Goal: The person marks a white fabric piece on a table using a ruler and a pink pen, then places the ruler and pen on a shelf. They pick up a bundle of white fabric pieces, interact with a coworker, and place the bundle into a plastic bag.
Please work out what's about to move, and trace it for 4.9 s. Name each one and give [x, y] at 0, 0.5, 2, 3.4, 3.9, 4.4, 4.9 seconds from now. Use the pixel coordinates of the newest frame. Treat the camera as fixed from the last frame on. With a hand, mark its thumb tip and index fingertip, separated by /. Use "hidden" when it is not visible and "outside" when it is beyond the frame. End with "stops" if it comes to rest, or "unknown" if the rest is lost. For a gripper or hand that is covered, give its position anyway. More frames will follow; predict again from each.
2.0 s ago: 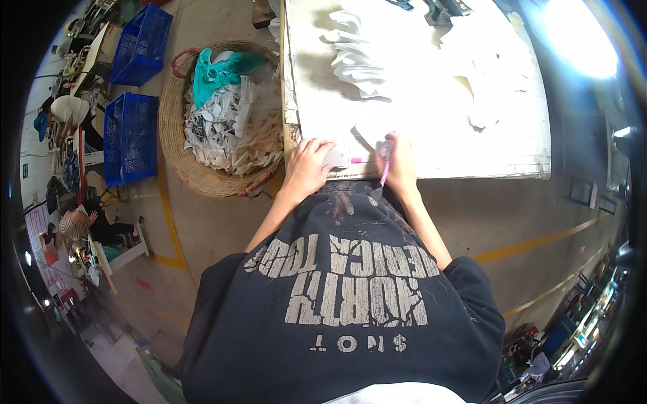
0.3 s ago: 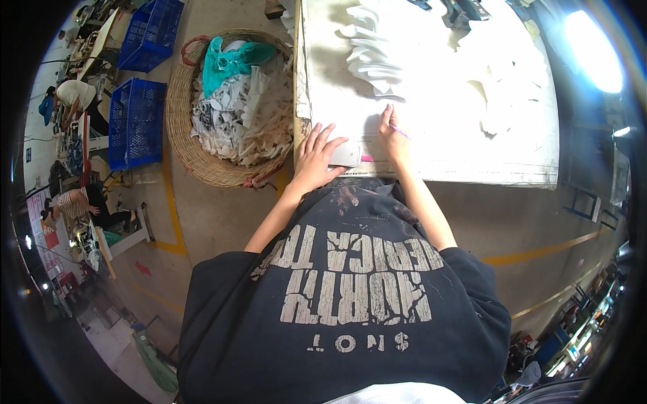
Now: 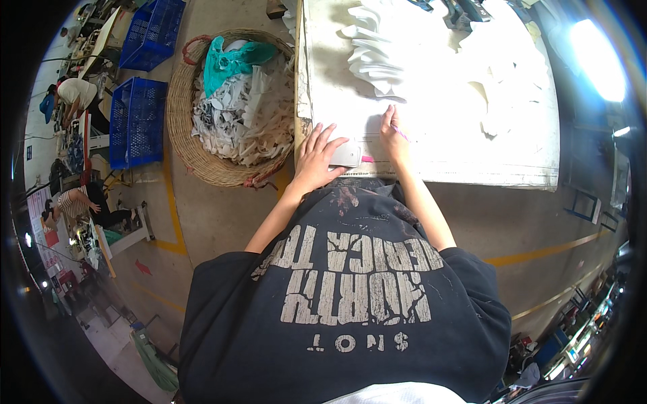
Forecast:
pink pen: [398, 131] [400, 131] [393, 128] [387, 125] [406, 138] [397, 165] [393, 174]
white fabric piece: [370, 123] [370, 123] [370, 123] [370, 123] [368, 130] [365, 149] [356, 161]
small grey-white rectangular template: [347, 155] [347, 155] [347, 155] [347, 155] [347, 155] [334, 146] [333, 145]
right hand: [385, 112]/[387, 106] [386, 112]/[389, 108] [378, 106]/[373, 112] [378, 102]/[376, 102] [398, 117]/[382, 127] [385, 147]/[382, 142] [373, 152]/[375, 144]

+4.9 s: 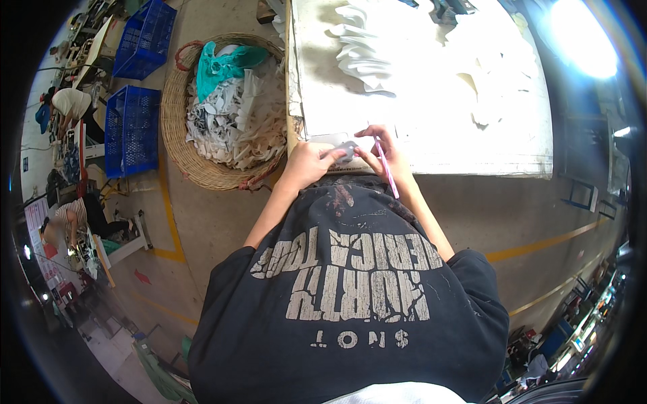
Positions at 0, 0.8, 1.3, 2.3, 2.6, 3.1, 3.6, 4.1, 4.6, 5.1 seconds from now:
pink pen: [386, 167] [423, 167] [398, 147] stops
white fabric piece: [347, 150] [379, 142] stops
left hand: [340, 151]/[334, 151] [355, 135]/[364, 126] [353, 151]/[366, 136] stops
right hand: [365, 146]/[367, 138] [412, 135]/[406, 142] [381, 126]/[378, 132] [380, 125]/[377, 128] [382, 124]/[378, 127] [384, 124]/[380, 127] [386, 124]/[382, 127] [388, 126]/[383, 133] [381, 137]/[384, 124] [382, 138]/[385, 125]

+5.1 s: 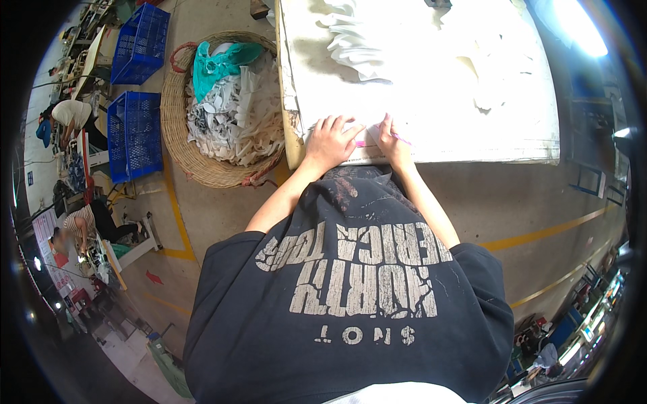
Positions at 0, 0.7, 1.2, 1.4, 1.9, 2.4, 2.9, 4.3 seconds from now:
pink pen: [399, 137] [399, 136] [403, 141] [402, 145] [403, 146] [403, 144] [404, 144] [411, 150]
right hand: [382, 127]/[385, 113] [384, 119]/[383, 118] [384, 128]/[387, 120] [384, 127]/[384, 127] [384, 126]/[383, 124] [383, 132]/[389, 120] [388, 125]/[386, 125] [392, 129]/[391, 134]

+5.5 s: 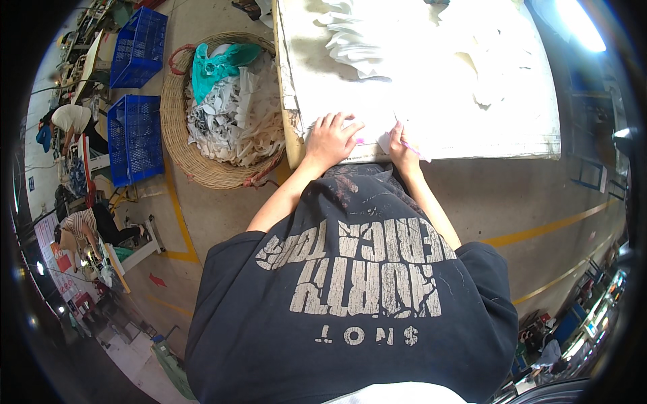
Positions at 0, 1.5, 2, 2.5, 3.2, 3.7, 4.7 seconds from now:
pink pen: [411, 148] [414, 155] [416, 156] [417, 156] [418, 158] stops

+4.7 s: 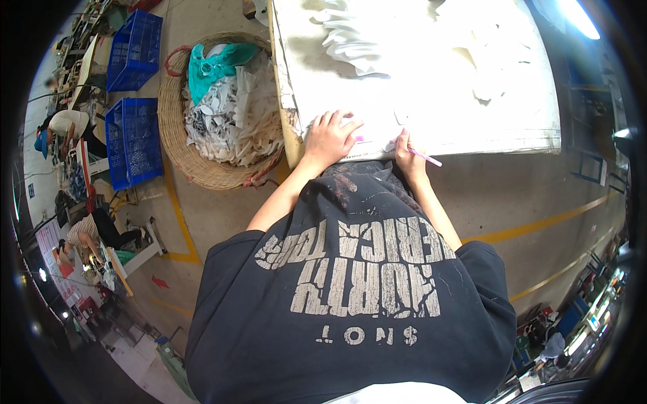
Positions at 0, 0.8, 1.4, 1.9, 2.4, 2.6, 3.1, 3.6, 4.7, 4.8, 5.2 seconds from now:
pink pen: [423, 155] [418, 151] [414, 153] [416, 151] [415, 151] [414, 153] [401, 131] [374, 146] [367, 134] [374, 129] [385, 108]
white fabric piece: [378, 130] [378, 130] [378, 130] [378, 130] [378, 130] [378, 130] [376, 130] [358, 139] [356, 126] [354, 121] [353, 107]
right hand: [401, 132]/[397, 139] [396, 125]/[391, 136] [395, 127]/[390, 137] [397, 126]/[392, 134] [396, 125]/[391, 134] [397, 126]/[391, 135] [417, 109]/[391, 117] [385, 109]/[353, 132] [382, 107]/[361, 120] [389, 105]/[370, 115] [375, 91]/[366, 96]

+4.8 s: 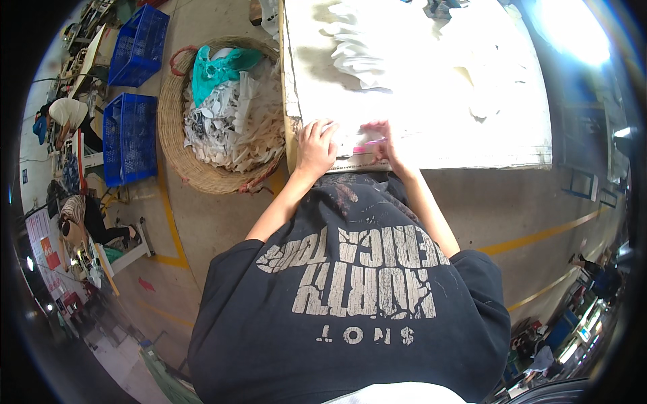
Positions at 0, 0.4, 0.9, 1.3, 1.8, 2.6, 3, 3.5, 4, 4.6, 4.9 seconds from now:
pink pen: [374, 141] [385, 122] [375, 125] [377, 127] [370, 126] [371, 127] [372, 127] [373, 125] [371, 124] [376, 122] [412, 127]
white fabric piece: [357, 132] [356, 119] [349, 116] [345, 118] [345, 118] [345, 118] [345, 118] [345, 118] [345, 118] [348, 119] [381, 119]
right hand: [390, 118]/[370, 127] [377, 104]/[368, 109] [364, 108]/[370, 102] [361, 118]/[369, 106] [355, 120]/[361, 103] [355, 120]/[362, 106] [356, 122]/[365, 105] [358, 111]/[361, 106] [352, 115]/[356, 100] [361, 106]/[354, 110] [402, 105]/[391, 111]

